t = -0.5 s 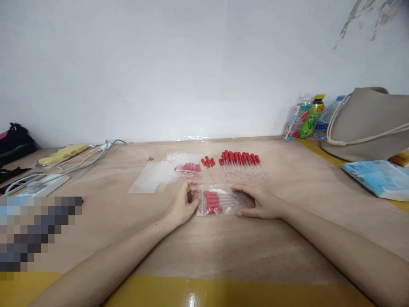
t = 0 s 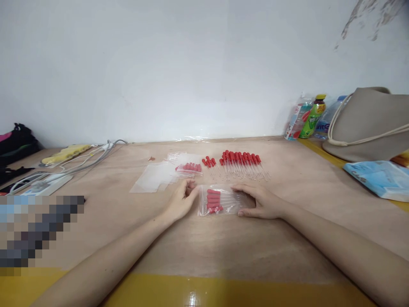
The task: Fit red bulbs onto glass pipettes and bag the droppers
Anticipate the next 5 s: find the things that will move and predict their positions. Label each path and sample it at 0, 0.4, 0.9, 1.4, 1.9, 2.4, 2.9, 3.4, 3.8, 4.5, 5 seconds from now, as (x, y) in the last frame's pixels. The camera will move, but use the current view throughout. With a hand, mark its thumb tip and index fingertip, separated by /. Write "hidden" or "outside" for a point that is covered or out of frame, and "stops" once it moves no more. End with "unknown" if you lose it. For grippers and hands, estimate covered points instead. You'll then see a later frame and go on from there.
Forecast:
clear zip bag filled with red droppers: (220, 201) (218, 203) (181, 163) (189, 163) (187, 167) stops
clear zip bag: (148, 178) (148, 178) (148, 178) (148, 178) (156, 175) (190, 180) (213, 206) (213, 206) (215, 204) stops
glass dropper with red bulb: hidden hidden hidden hidden hidden hidden hidden (219, 160) (250, 179) (248, 182) (228, 196)
left hand: (198, 189)/(196, 184) (210, 201)/(204, 200) (172, 162)/(172, 160) (191, 164)/(180, 157) (154, 177)/(153, 180) (179, 186)/(188, 175) (202, 210)/(212, 200) (202, 212)/(210, 196) (205, 210)/(212, 194) stops
right hand: (241, 216)/(231, 189) (241, 216)/(230, 190) (241, 216)/(230, 190) (241, 217)/(230, 190) (241, 217)/(229, 190) (238, 191)/(236, 184) (209, 163)/(210, 161) (216, 159)/(217, 147) (245, 175)/(255, 162) (245, 178)/(253, 176) (232, 200)/(231, 194)

